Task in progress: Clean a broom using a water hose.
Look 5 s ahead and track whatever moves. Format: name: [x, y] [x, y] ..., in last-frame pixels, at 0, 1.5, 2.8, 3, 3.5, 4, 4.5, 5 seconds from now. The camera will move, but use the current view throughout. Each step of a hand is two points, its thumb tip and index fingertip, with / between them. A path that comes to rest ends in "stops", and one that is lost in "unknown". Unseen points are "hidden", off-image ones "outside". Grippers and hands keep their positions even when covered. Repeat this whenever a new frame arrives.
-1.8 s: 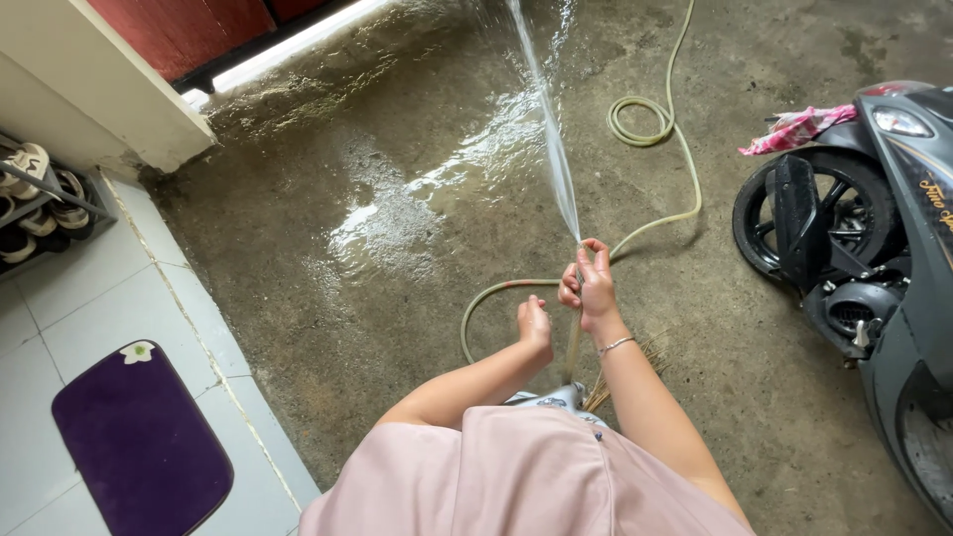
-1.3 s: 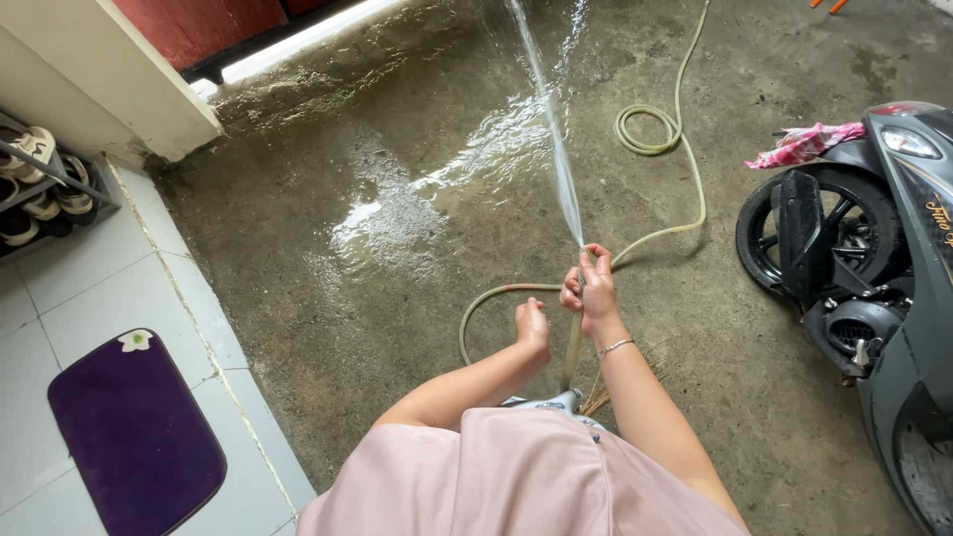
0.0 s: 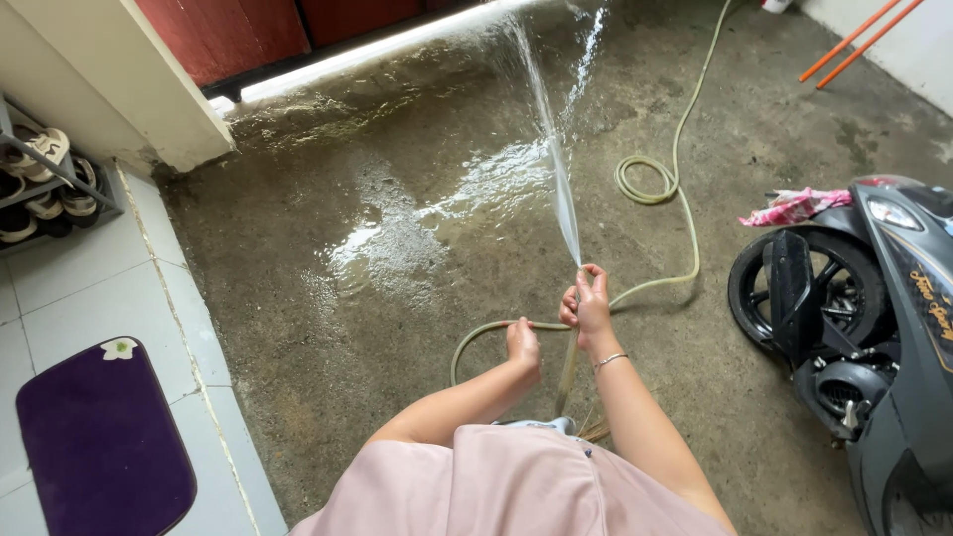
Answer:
pale green water hose: [575, 331] [557, 315] [550, 314] [550, 312] [550, 308] [554, 327] [461, 288] [446, 259]
left hand: [522, 314]/[533, 320] [544, 311]/[557, 357] [535, 312]/[553, 357] [535, 310]/[552, 355] [536, 308]/[553, 354] [544, 320]/[563, 352] [452, 285]/[468, 296] [442, 266]/[457, 277]
right hand: [580, 272]/[580, 269] [562, 267]/[564, 262] [544, 266]/[547, 260] [546, 264]/[548, 259] [546, 261]/[549, 256] [554, 280]/[552, 281] [524, 360]/[521, 350] [511, 422]/[509, 424]

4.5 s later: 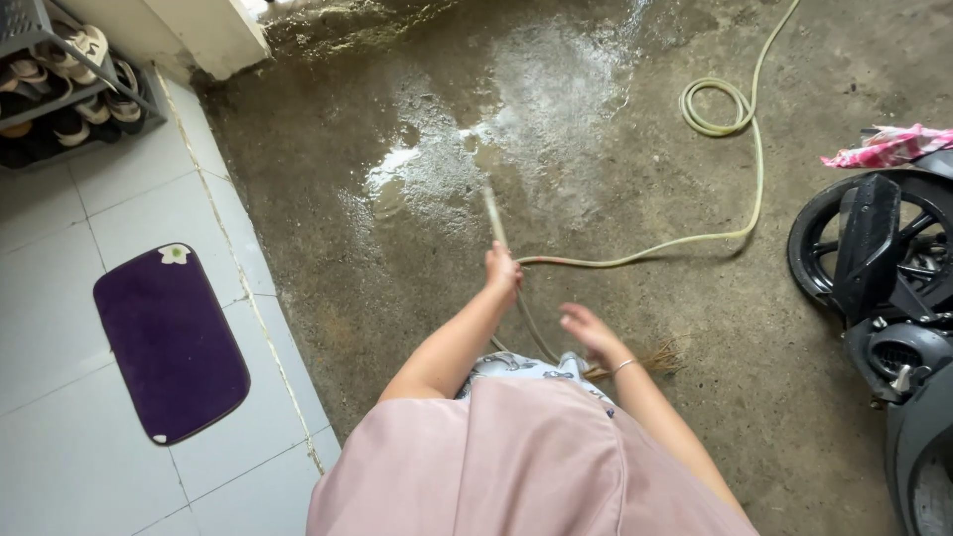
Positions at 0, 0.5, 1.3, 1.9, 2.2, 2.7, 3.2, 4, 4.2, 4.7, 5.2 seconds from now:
pale green water hose: [500, 241] [488, 200] [600, 295] [643, 321] [643, 321] [637, 322] [648, 383] [710, 470] stops
left hand: [492, 235]/[508, 248] [483, 215]/[498, 226] [559, 290]/[565, 309] [581, 303]/[586, 323] [583, 304]/[587, 324] [580, 311]/[582, 330] [596, 379]/[595, 395] [650, 377]/[649, 359] [654, 376]/[654, 394] [650, 375]/[649, 386] [652, 361]/[641, 358]
right hand: [560, 320]/[559, 308] [541, 377]/[538, 377] [626, 356]/[609, 356] [673, 381]/[671, 363] [654, 377]/[674, 361] [631, 375]/[635, 363] [601, 387]/[607, 376] [664, 350]/[641, 345] [681, 349]/[644, 339] [678, 346]/[638, 344] [669, 343]/[644, 345]

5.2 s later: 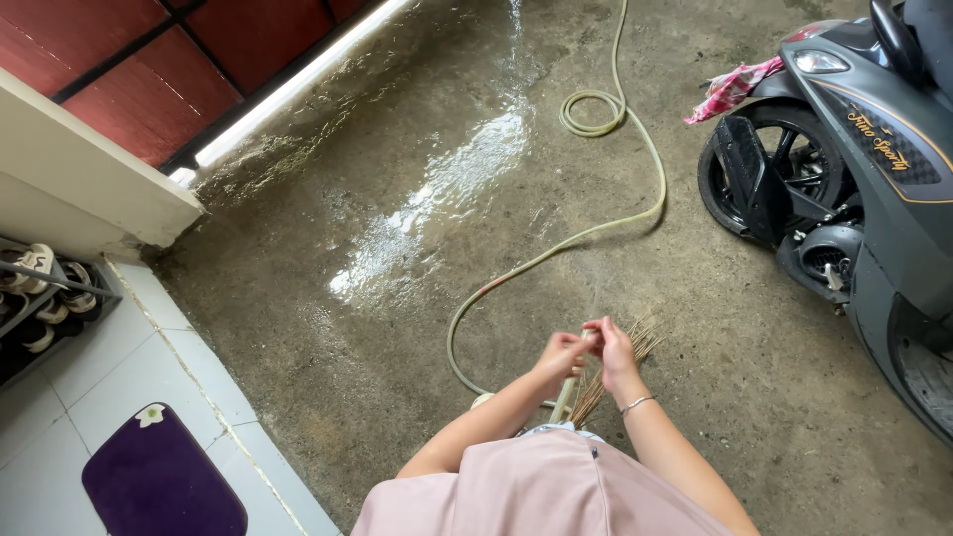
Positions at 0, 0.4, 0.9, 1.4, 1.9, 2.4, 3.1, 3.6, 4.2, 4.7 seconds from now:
pale green water hose: [564, 395] [564, 395] [564, 395] [564, 395] [564, 395] [564, 395] [564, 395] [563, 365] [561, 351] [560, 374]
left hand: [596, 338]/[587, 339] [584, 309]/[574, 337] [578, 294]/[576, 325] [571, 293]/[575, 313] [568, 294]/[575, 309] [542, 325]/[546, 327] [542, 320]/[554, 327] [571, 339]/[581, 358] [573, 309]/[583, 317] [574, 310]/[594, 326]
right hand: [605, 317]/[586, 327] [577, 337]/[563, 332] [571, 334]/[560, 328] [571, 325]/[556, 325] [574, 316]/[560, 319] [605, 345]/[617, 333] [617, 332]/[602, 329] [578, 342]/[591, 338] [587, 305]/[577, 310] [569, 337]/[588, 322]

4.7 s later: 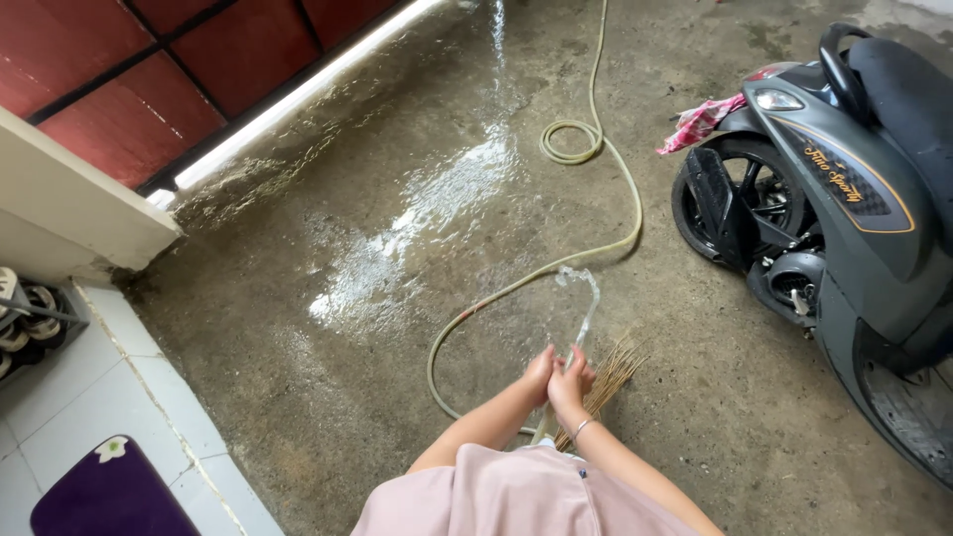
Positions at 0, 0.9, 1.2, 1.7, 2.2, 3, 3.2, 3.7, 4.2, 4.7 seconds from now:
pale green water hose: [551, 402] [571, 354] [563, 367] [562, 362] [561, 364] [539, 330] stops
left hand: [560, 334]/[580, 350] [563, 348]/[570, 389] [563, 362]/[571, 393] [556, 344]/[565, 371] [557, 353]/[565, 381] [555, 308]/[569, 334] [560, 320]/[570, 343] [560, 321]/[570, 345] [558, 314]/[573, 330] [558, 315]/[575, 328]
right hand: [556, 361]/[574, 346] [566, 278]/[578, 241] [554, 284]/[557, 266] [569, 263]/[570, 240] [559, 269]/[562, 253] [561, 221]/[562, 206] [563, 227]/[563, 213] [564, 231]/[563, 217] [568, 229]/[568, 213] [571, 231]/[571, 215]

